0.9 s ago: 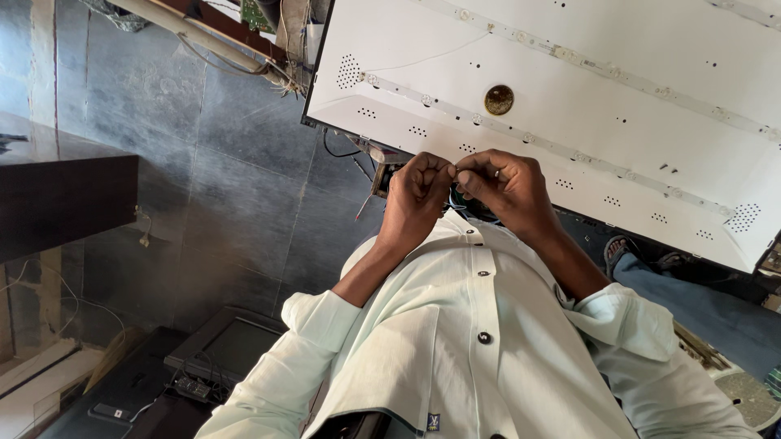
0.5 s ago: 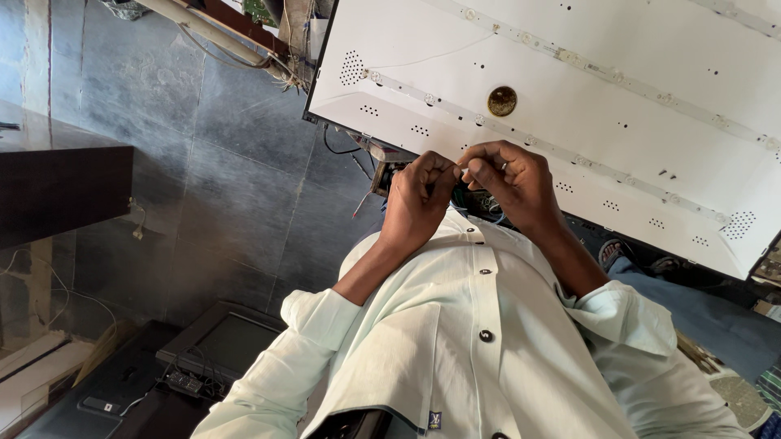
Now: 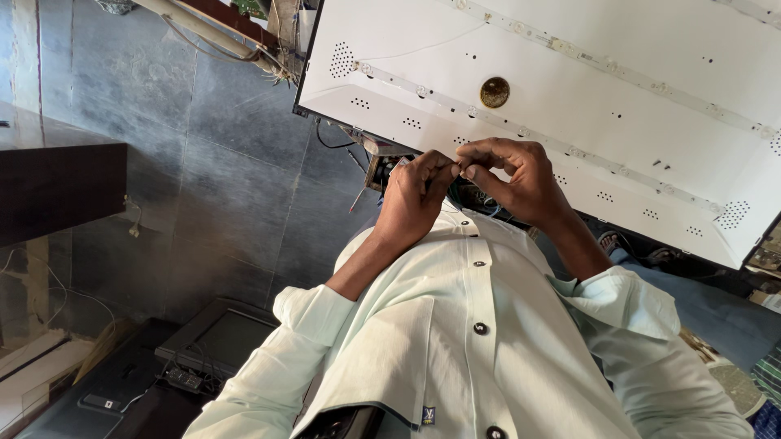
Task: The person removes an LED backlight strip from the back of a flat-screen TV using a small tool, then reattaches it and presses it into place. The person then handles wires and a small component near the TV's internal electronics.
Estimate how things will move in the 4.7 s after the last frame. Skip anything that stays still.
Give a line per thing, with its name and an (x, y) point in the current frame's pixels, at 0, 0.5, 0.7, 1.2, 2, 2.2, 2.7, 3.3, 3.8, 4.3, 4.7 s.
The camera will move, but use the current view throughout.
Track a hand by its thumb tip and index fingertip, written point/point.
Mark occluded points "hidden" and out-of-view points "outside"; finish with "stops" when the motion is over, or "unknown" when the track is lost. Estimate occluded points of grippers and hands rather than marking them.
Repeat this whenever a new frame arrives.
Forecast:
small round tin of solder flux: (494, 93) (494, 93) (494, 93) (494, 93) (494, 93) (494, 93) (494, 93) (479, 105) (445, 169) (422, 184) (421, 183)
short thin white wire: (459, 166) (460, 164) (464, 163) (461, 160) (452, 166) (454, 167) (455, 158) (442, 145) stops
left hand: (454, 170)/(450, 171) (456, 172)/(451, 171) (454, 170)/(450, 169) (454, 169)/(451, 167) (447, 164)/(440, 160) (450, 169)/(443, 165) (448, 168)/(448, 173) (437, 154)/(439, 164) stops
right hand: (468, 170)/(461, 153) (466, 169)/(463, 165) (477, 154)/(470, 153) (466, 161)/(470, 150) (461, 163)/(470, 133) (463, 163)/(472, 131) (471, 148)/(483, 120) (469, 116)/(492, 82) (455, 163)/(488, 117) (449, 164)/(477, 129) (447, 164)/(473, 131)

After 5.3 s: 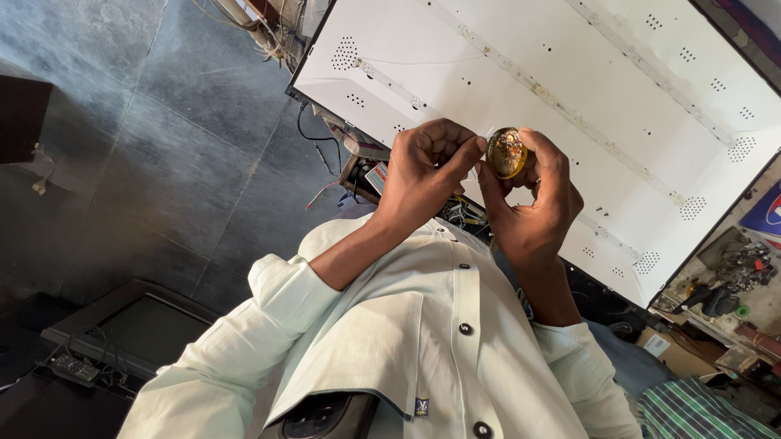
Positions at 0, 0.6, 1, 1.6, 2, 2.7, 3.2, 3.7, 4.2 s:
small round tin of solder flux: (506, 152) (509, 154) (513, 151) (508, 152) (511, 151) (517, 149) (538, 148) (619, 158) (617, 173)
short thin white wire: (487, 138) (488, 138) (492, 147) (491, 140) (492, 136) (497, 137) (501, 134) (509, 136) (537, 143)
left hand: (480, 143)/(480, 151) (482, 139)/(480, 150) (481, 147)/(481, 156) (479, 140)/(481, 149) (479, 137)/(481, 146) (486, 139)/(482, 149) (493, 139)/(487, 147) (504, 142)/(496, 151) (533, 148)/(524, 156)
right hand: (482, 163)/(524, 131) (484, 164)/(527, 131) (486, 162)/(531, 131) (483, 165)/(523, 131) (484, 165)/(525, 130) (489, 163)/(533, 129) (508, 161)/(557, 124) (589, 164)/(626, 152) (588, 175)/(622, 174)

